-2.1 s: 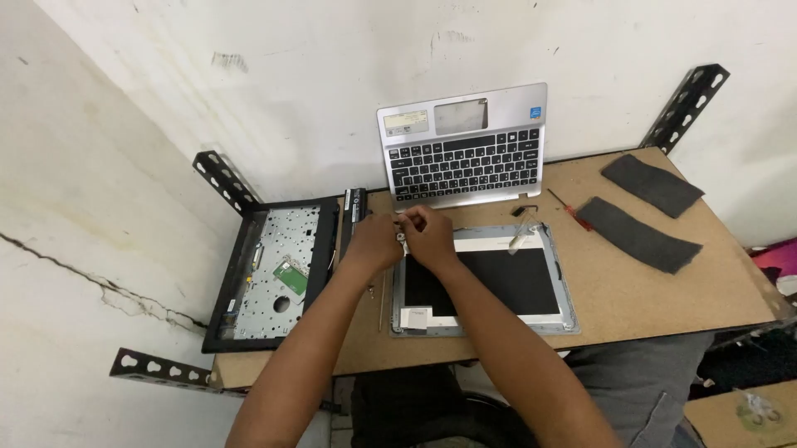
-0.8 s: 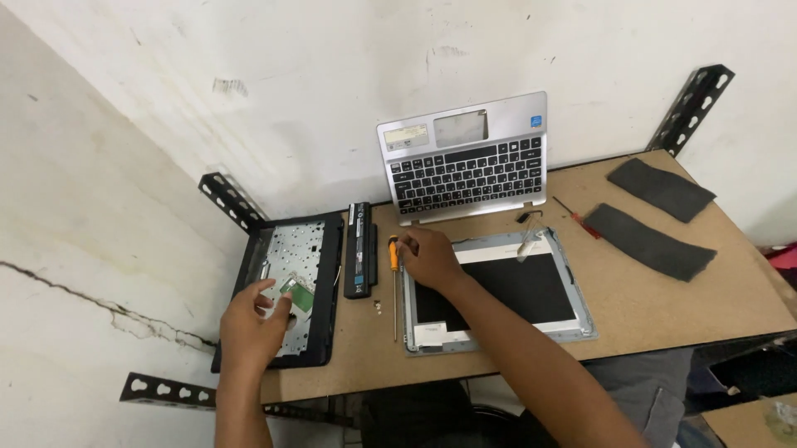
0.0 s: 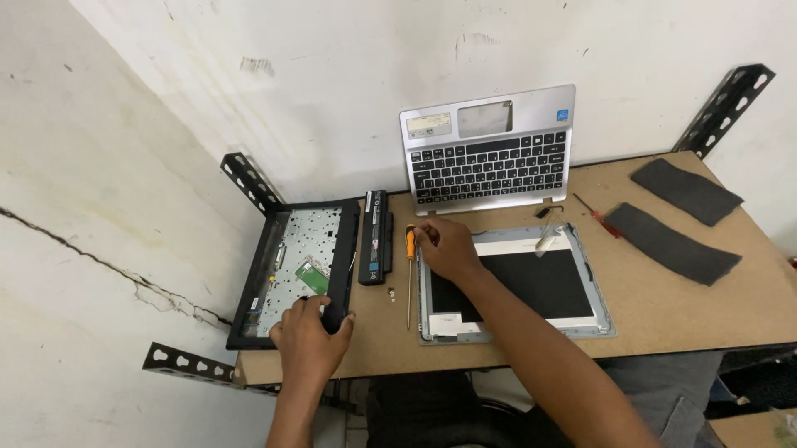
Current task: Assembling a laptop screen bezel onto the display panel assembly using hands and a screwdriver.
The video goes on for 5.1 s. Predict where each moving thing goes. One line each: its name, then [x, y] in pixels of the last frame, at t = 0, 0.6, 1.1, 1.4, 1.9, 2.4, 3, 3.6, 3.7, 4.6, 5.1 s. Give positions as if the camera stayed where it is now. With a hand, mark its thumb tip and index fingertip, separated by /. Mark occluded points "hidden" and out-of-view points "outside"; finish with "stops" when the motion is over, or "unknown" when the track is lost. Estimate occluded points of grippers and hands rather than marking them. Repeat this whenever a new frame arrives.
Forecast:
black screen bezel frame: [296, 273] [293, 272] [275, 253] [362, 235] [436, 233] [495, 305] [522, 297] [508, 302] [507, 299] [510, 290] [523, 298]
left hand: [351, 318]/[329, 302] [328, 309]/[317, 297] [314, 311]/[305, 307] [389, 325]/[374, 315] [506, 337]/[504, 323] [429, 214]/[438, 228] [438, 279]/[417, 245] [425, 274]/[413, 240] [424, 271]/[411, 239] [439, 266]/[424, 236] [494, 364]/[466, 297]
right hand: [416, 231]/[417, 238] [417, 231]/[421, 237] [415, 229]/[417, 233] [404, 251]/[394, 234] [513, 262]/[505, 243] [552, 254]/[532, 255] [572, 228]/[573, 221] [553, 198]/[544, 197] [556, 199]/[546, 193] [568, 232]/[572, 214] [565, 226]/[572, 222]

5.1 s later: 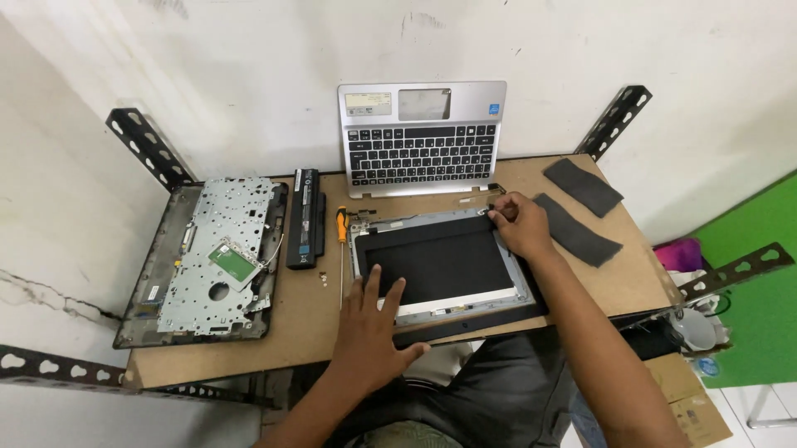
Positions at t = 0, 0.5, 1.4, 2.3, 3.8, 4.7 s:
black screen bezel frame: [453, 281] [456, 293] [456, 294] [444, 301] [454, 287] [456, 266]
laptop display panel assembly: [443, 268] [445, 280] [449, 285] [443, 297] [453, 287] [454, 269]
left hand: [429, 345]/[403, 281] [406, 347]/[396, 295] [396, 331]/[388, 313] [445, 407]/[439, 355] [391, 349]/[402, 342] [376, 333]/[377, 324]
right hand: [493, 214]/[498, 210] [510, 238]/[520, 233] [475, 256]/[478, 237] [479, 300]/[495, 282] [476, 348]/[467, 311] [437, 327]/[451, 301]

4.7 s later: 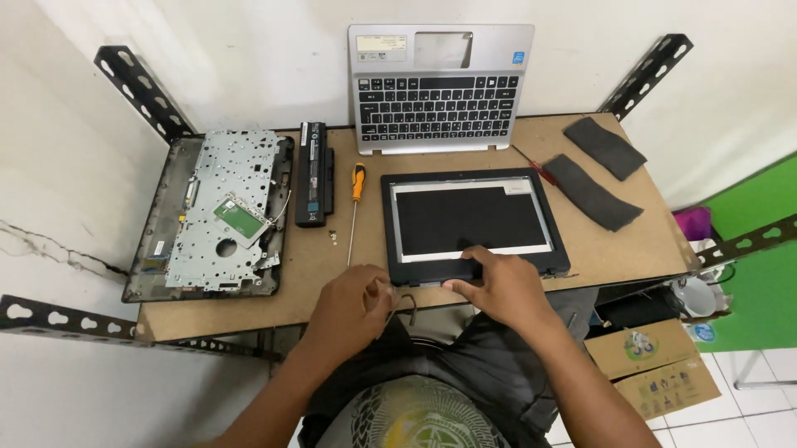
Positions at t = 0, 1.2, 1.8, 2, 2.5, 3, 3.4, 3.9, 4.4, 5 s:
left hand: [389, 292]/[390, 283] [427, 318]/[423, 314] [430, 328]/[434, 313] [447, 344]/[443, 308] [430, 331]/[442, 319] [431, 306]/[436, 306] [445, 320]/[455, 305] [458, 342]/[460, 297] [461, 344]/[459, 287] [459, 359]/[455, 296]
right hand: [451, 287]/[466, 261] [452, 277]/[466, 253] [457, 275]/[467, 254] [458, 281]/[463, 253] [461, 279]/[456, 253] [461, 276]/[455, 249] [463, 275]/[458, 250] [465, 275]/[458, 249] [464, 281]/[453, 257] [463, 286]/[450, 259]

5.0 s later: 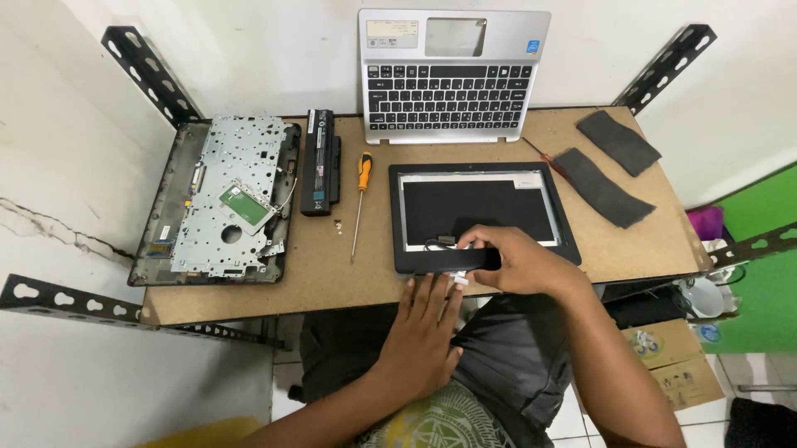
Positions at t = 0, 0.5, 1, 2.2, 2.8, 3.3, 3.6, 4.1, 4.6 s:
black screen bezel frame: [482, 215] [482, 210] [482, 205] [484, 198] [490, 199] stops
left hand: [463, 351]/[461, 288] [430, 309]/[435, 274] [437, 315]/[450, 275] [448, 256]/[442, 235] [447, 244]/[439, 247] [454, 251]/[445, 246] [454, 244]/[444, 252] [447, 261]/[441, 251] [441, 252]/[435, 261]
right hand: [470, 278]/[457, 251] [467, 270]/[462, 246] [471, 265]/[467, 253] [463, 251]/[458, 246] [464, 264]/[457, 230] [464, 248]/[450, 231] [466, 252]/[453, 237] stops

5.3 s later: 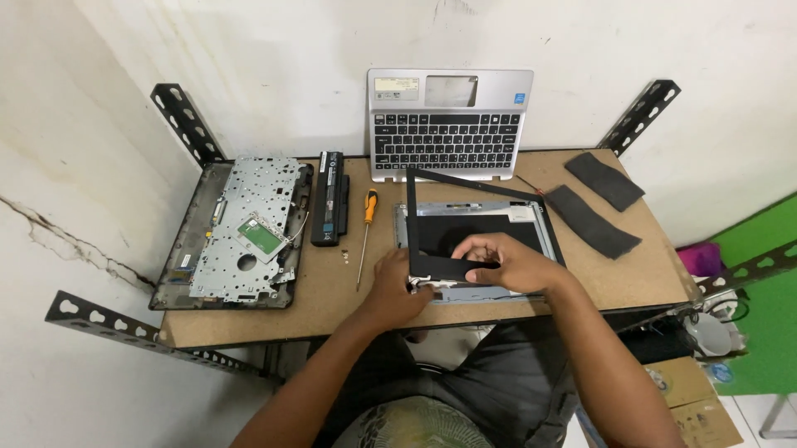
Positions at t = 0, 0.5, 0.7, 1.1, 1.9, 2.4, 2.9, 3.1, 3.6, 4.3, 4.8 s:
black screen bezel frame: [483, 229] [481, 230] [481, 231] [479, 238] [478, 239] [477, 238] [477, 236] [476, 237] [478, 242] stops
left hand: [429, 285]/[430, 275] [415, 294]/[419, 294] [413, 288]/[413, 294] [412, 293]/[397, 299] [430, 294]/[415, 299] [426, 291]/[416, 298] [424, 293]/[422, 296] [423, 296]/[420, 302] [405, 304]/[401, 292] [412, 306]/[399, 293] [413, 310]/[406, 296]
right hand: [464, 276]/[452, 263] [464, 276]/[452, 263] [463, 277]/[452, 266] [463, 279]/[449, 270] [468, 285]/[446, 273] [465, 285]/[445, 271] [465, 282]/[445, 268] [462, 283]/[443, 270] [460, 283]/[444, 276] [448, 287]/[439, 280] [449, 285]/[440, 281]

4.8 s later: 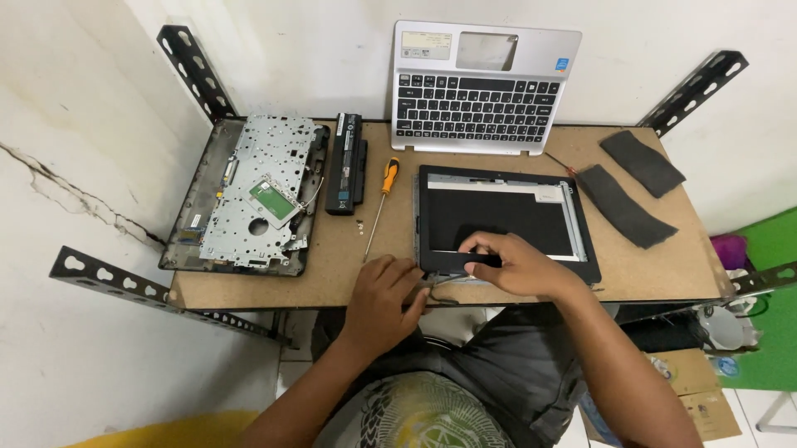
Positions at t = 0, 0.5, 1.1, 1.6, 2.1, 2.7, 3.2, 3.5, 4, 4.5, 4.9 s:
left hand: [428, 288]/[422, 274] [426, 294]/[424, 281] [425, 294]/[425, 279] [424, 294]/[425, 280] [423, 295]/[425, 281] [419, 293]/[418, 279] [421, 293]/[426, 271] [421, 290]/[428, 273] [428, 295]/[417, 296] [428, 285]/[427, 289] [428, 280]/[429, 286]
right hand: [469, 265]/[459, 261] [464, 265]/[452, 256] [463, 261]/[453, 252] [462, 259]/[453, 251] [467, 257]/[456, 250] [462, 267]/[450, 258] [457, 270]/[444, 261] [460, 273]/[446, 255] [469, 284]/[452, 260] [463, 284]/[454, 265] [459, 280]/[454, 270]

